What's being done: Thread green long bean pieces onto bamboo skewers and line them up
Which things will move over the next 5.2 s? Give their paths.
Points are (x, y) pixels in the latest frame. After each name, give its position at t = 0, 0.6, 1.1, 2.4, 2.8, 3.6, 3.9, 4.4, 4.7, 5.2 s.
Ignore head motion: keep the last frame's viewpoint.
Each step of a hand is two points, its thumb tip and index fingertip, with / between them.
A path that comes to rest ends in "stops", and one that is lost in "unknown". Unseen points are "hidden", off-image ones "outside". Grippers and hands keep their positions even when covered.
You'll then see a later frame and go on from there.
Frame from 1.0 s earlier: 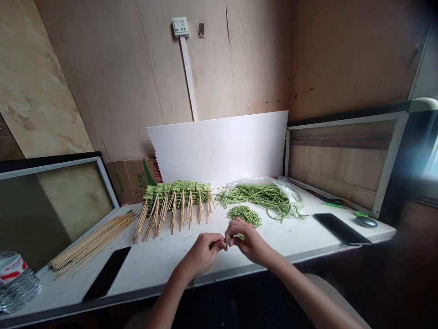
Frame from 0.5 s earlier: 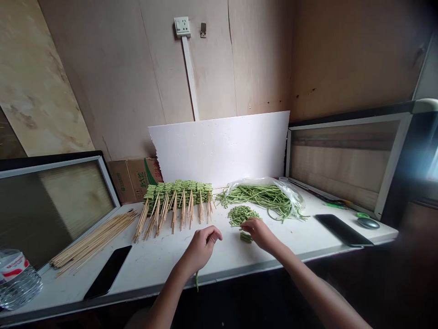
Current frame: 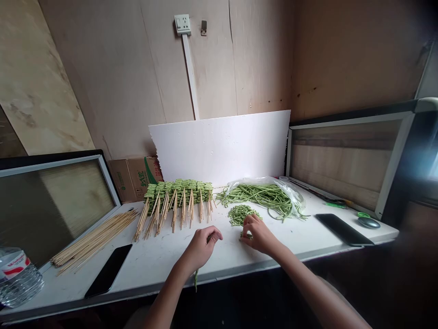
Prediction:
green long bean: (196, 274) (219, 240) (221, 231) (205, 237) (207, 237) (220, 233) (219, 235) (218, 243) (206, 237) (206, 237)
left hand: (221, 231)/(222, 241) (223, 240)/(229, 234) (222, 233)/(222, 233) (216, 230)/(219, 234) (218, 231)/(220, 236) (223, 235)/(225, 230) (222, 234)/(225, 232) (220, 244)/(227, 251) (216, 234)/(220, 238) (218, 232)/(220, 237)
right hand: (241, 238)/(244, 239) (230, 242)/(231, 237) (229, 231)/(227, 231) (241, 231)/(240, 233) (243, 236)/(244, 237) (228, 233)/(228, 231) (226, 236)/(225, 234) (230, 240)/(226, 247) (230, 233)/(229, 236) (243, 230)/(242, 232)

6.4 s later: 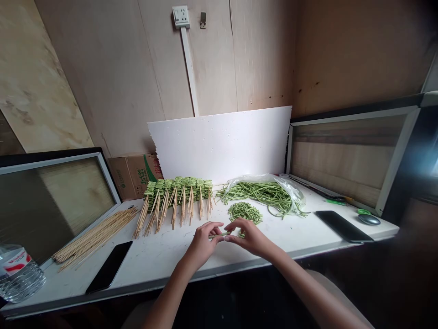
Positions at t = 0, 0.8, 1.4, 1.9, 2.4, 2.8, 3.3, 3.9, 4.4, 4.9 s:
green long bean: (217, 236) (223, 240) (217, 233) (215, 231) (218, 232) (213, 232) stops
left hand: (224, 236)/(226, 225) (218, 239)/(227, 246) (218, 232)/(224, 233) (215, 231)/(224, 231) (216, 233)/(223, 233) (214, 231)/(220, 231) (213, 232)/(219, 231) (215, 233)/(220, 232) (212, 230)/(217, 230) (212, 231)/(218, 230)
right hand: (226, 235)/(225, 232) (231, 237)/(227, 243) (242, 224)/(242, 226) (242, 230)/(243, 231) (233, 263)/(234, 253) (231, 276)/(234, 274) outside/(236, 313) (243, 317)/(233, 306) (236, 317)/(233, 311) (246, 231)/(246, 231)

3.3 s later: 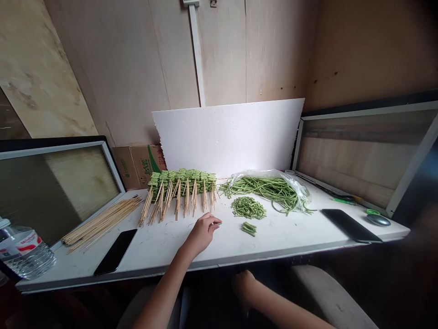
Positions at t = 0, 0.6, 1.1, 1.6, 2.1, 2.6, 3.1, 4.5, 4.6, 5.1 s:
green long bean: (216, 224) (217, 225) (214, 222) (215, 223) (218, 226) (226, 225) (225, 233) (221, 225) (223, 226) (228, 228)
left hand: (217, 225)/(223, 225) (219, 226)/(224, 226) (216, 223)/(221, 223) (217, 224)/(222, 223) (222, 227)/(224, 216) (224, 225)/(228, 225) (228, 233)/(234, 240) (221, 224)/(227, 224) (224, 225)/(229, 220) (230, 227)/(234, 226)
right hand: (244, 320)/(236, 303) (243, 307)/(234, 296) (237, 308)/(235, 301) (251, 226)/(250, 226) (235, 226)/(234, 223) (232, 226)/(230, 225) (236, 231)/(234, 238) unknown

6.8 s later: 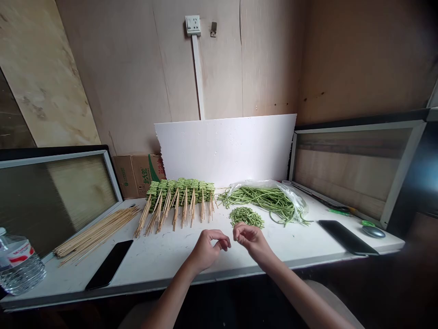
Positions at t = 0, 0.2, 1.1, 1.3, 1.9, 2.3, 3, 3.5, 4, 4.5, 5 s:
green long bean: (222, 242) (219, 232) (216, 234) (220, 233) hidden hidden hidden hidden hidden hidden hidden
bamboo skewer: hidden hidden hidden hidden hidden hidden hidden (178, 179) (219, 224) (222, 230) (218, 217)
left hand: (228, 241)/(230, 249) (220, 226)/(224, 231) (215, 227)/(217, 230) (219, 228)/(220, 230) (198, 208)/(201, 213) unknown
right hand: (235, 235)/(236, 242) (245, 219)/(242, 220) (250, 202)/(252, 209) (244, 208)/(241, 212) (232, 236)/(230, 235) (239, 228)/(239, 225) (242, 222)/(241, 219) (254, 208)/(252, 210) (245, 208)/(244, 214) (244, 213)/(240, 217) (250, 209)/(247, 212)

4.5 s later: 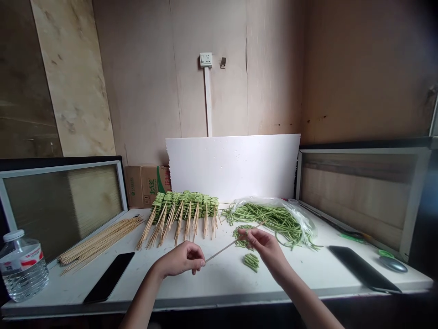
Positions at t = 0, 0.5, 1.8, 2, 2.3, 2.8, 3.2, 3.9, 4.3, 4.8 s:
bamboo skewer: (224, 249) (221, 234) (220, 234) (219, 234) (218, 233) (217, 234) (217, 234) (219, 233) stops
left hand: (208, 266)/(204, 268) (206, 249)/(203, 257) (198, 241)/(198, 249) (196, 240)/(197, 248) (194, 239)/(196, 247) (190, 239)/(194, 245) (189, 240)/(193, 245) (187, 244)/(194, 249) (187, 241)/(195, 245) (188, 245)/(195, 249)
right hand: (247, 232)/(243, 236) (253, 228)/(250, 231) (265, 221)/(260, 220) (266, 221)/(260, 220) (264, 222)/(259, 220) (261, 223)/(256, 222) (260, 224)/(256, 222) (262, 224)/(256, 223) (264, 225)/(259, 221) (263, 228)/(260, 222)

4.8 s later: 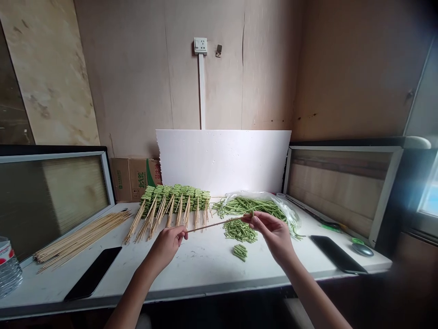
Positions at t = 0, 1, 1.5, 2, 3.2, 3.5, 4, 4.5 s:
bamboo skewer: (212, 225) (215, 225) (215, 225) (217, 225) (220, 230) (221, 230) (223, 233) (222, 234)
left hand: (179, 237)/(185, 241) (180, 237)/(188, 241) (184, 234)/(189, 236) (185, 236)/(192, 236) (188, 248)/(198, 250) (196, 241)/(200, 247) (199, 248)/(205, 255) (202, 246)/(205, 257)
right hand: (253, 219)/(250, 213) (253, 218)/(250, 220) (252, 219)/(249, 221) (251, 220)/(248, 222) (240, 226)/(238, 229) (243, 224)/(240, 229) (236, 230)/(234, 234) (235, 230)/(234, 234)

